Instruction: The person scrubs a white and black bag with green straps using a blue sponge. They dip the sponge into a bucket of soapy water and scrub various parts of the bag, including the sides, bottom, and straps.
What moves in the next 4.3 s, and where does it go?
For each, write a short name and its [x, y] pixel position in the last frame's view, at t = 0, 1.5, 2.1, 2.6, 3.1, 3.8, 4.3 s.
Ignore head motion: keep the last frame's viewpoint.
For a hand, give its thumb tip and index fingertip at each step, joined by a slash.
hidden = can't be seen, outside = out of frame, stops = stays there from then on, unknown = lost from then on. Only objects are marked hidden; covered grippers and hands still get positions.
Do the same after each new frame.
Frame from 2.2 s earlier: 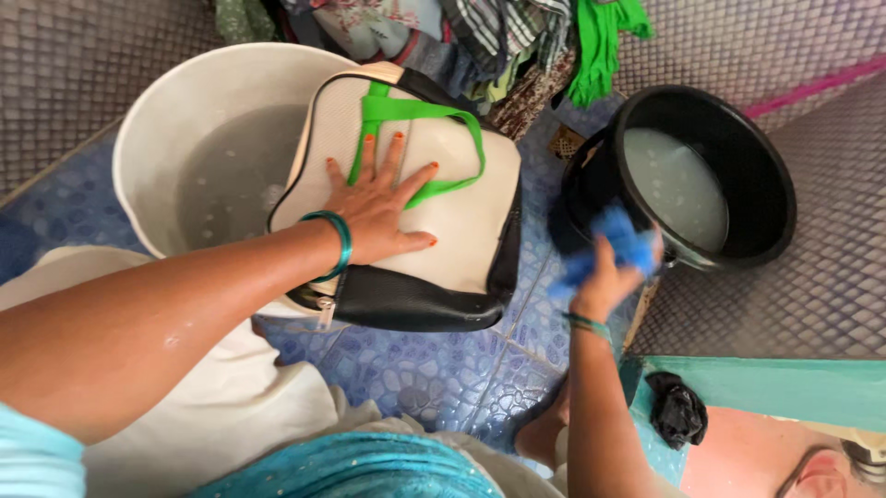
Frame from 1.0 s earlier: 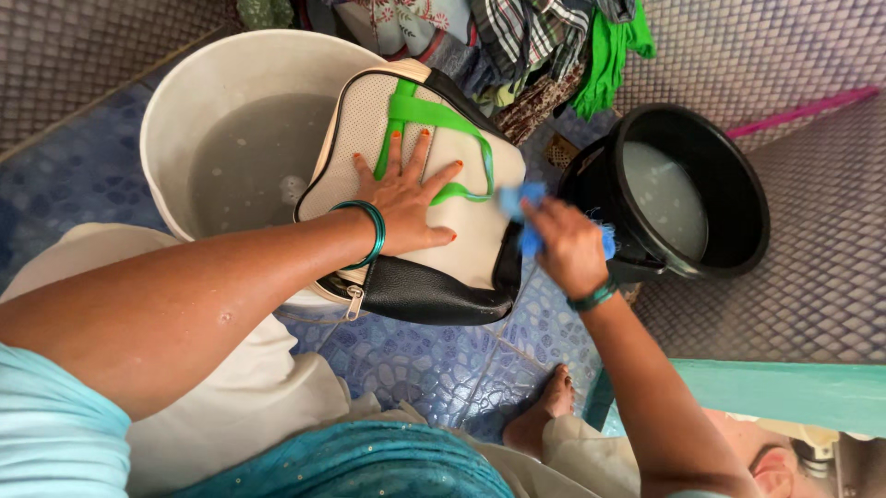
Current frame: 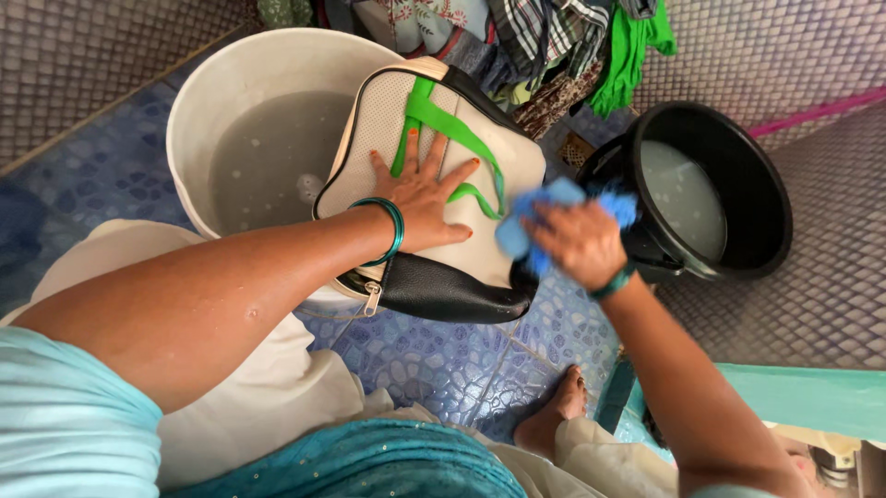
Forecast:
white and black bag with green straps: [435, 194] [444, 194] [439, 196] [436, 200] [425, 196] stops
blue mesh scrubbing sponge: [568, 221] [664, 381] [663, 417] [647, 289] [492, 147] [489, 182] [487, 263]
light blue soap bar: [537, 217] [697, 385] [694, 397] [690, 413] stops
left hand: [466, 237]/[472, 161] [464, 236]/[467, 163] [458, 236]/[462, 163] [462, 238]/[464, 163] [458, 239]/[452, 154] [450, 237]/[441, 151] [457, 234]/[449, 151]
right hand: [548, 233]/[524, 218] [687, 392]/[690, 395] [687, 401]/[683, 408] [663, 269]/[667, 275] [476, 165]/[483, 116] [493, 195]/[482, 164] [501, 272]/[489, 260]

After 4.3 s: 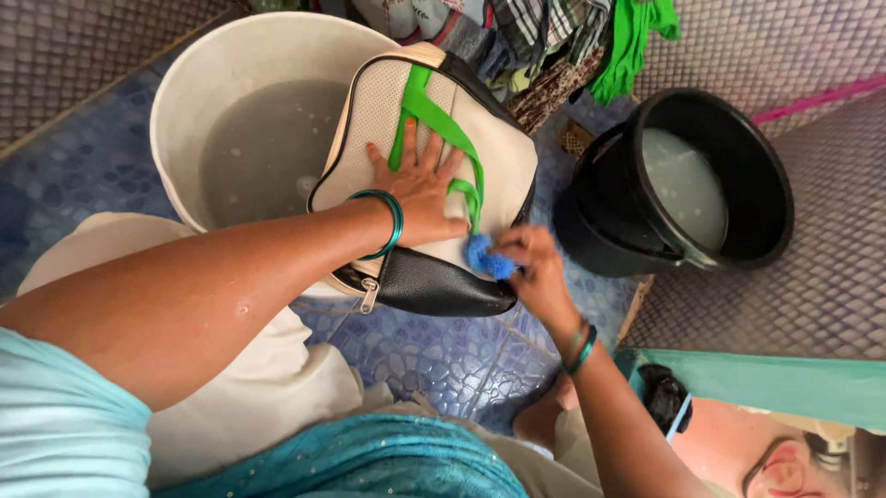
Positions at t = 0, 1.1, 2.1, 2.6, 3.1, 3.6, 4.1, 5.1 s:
blue mesh scrubbing sponge: [493, 257] [489, 263] [456, 95] [408, 164] [391, 69] [470, 33] [469, 98] [396, 161]
left hand: [465, 227]/[459, 143] [460, 229]/[459, 141] [472, 230]/[451, 153] [372, 166]/[352, 158] [389, 102]/[407, 81] [380, 117]/[411, 79] [369, 118]/[395, 75] [361, 126]/[361, 103]
right hand: [507, 267]/[496, 254] [503, 291]/[499, 262] [476, 151]/[473, 118] [414, 185]/[404, 166] [425, 109]/[405, 55] [450, 55]/[459, 47] [436, 123]/[453, 105] [391, 189]/[396, 168]

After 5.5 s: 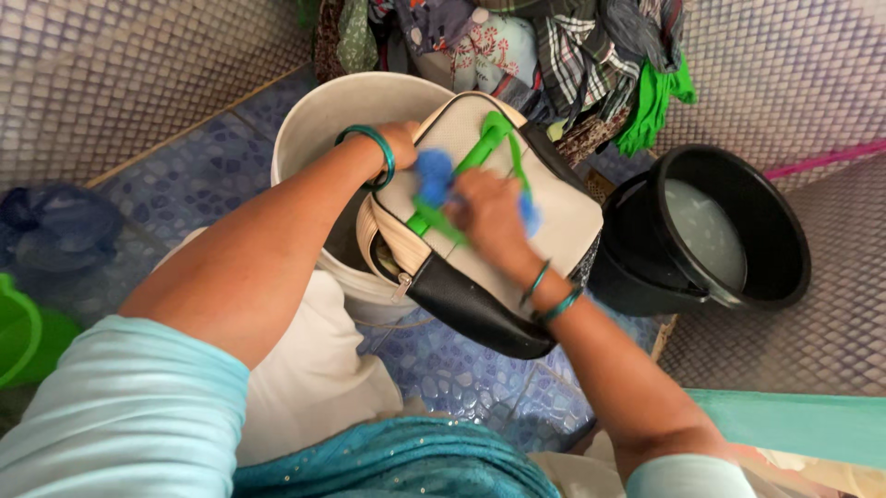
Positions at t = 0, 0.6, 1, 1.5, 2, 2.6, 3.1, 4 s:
blue mesh scrubbing sponge: [460, 187] [526, 193] [544, 167] [497, 215] [618, 203] [535, 168] [481, 215] [556, 173]
left hand: [414, 158]/[416, 140] [451, 165]/[462, 150] [480, 246]/[490, 219] [472, 241]/[466, 219] [484, 218]/[502, 213] [446, 245]/[438, 237] [451, 233]/[422, 225] [460, 211]/[444, 205]
right hand: [451, 206]/[457, 194] [508, 213]/[519, 198] [526, 177]/[539, 164] [477, 248]/[488, 221] [630, 183]/[621, 176] [519, 182]/[532, 168] [498, 222]/[494, 197] [549, 197]/[561, 160]

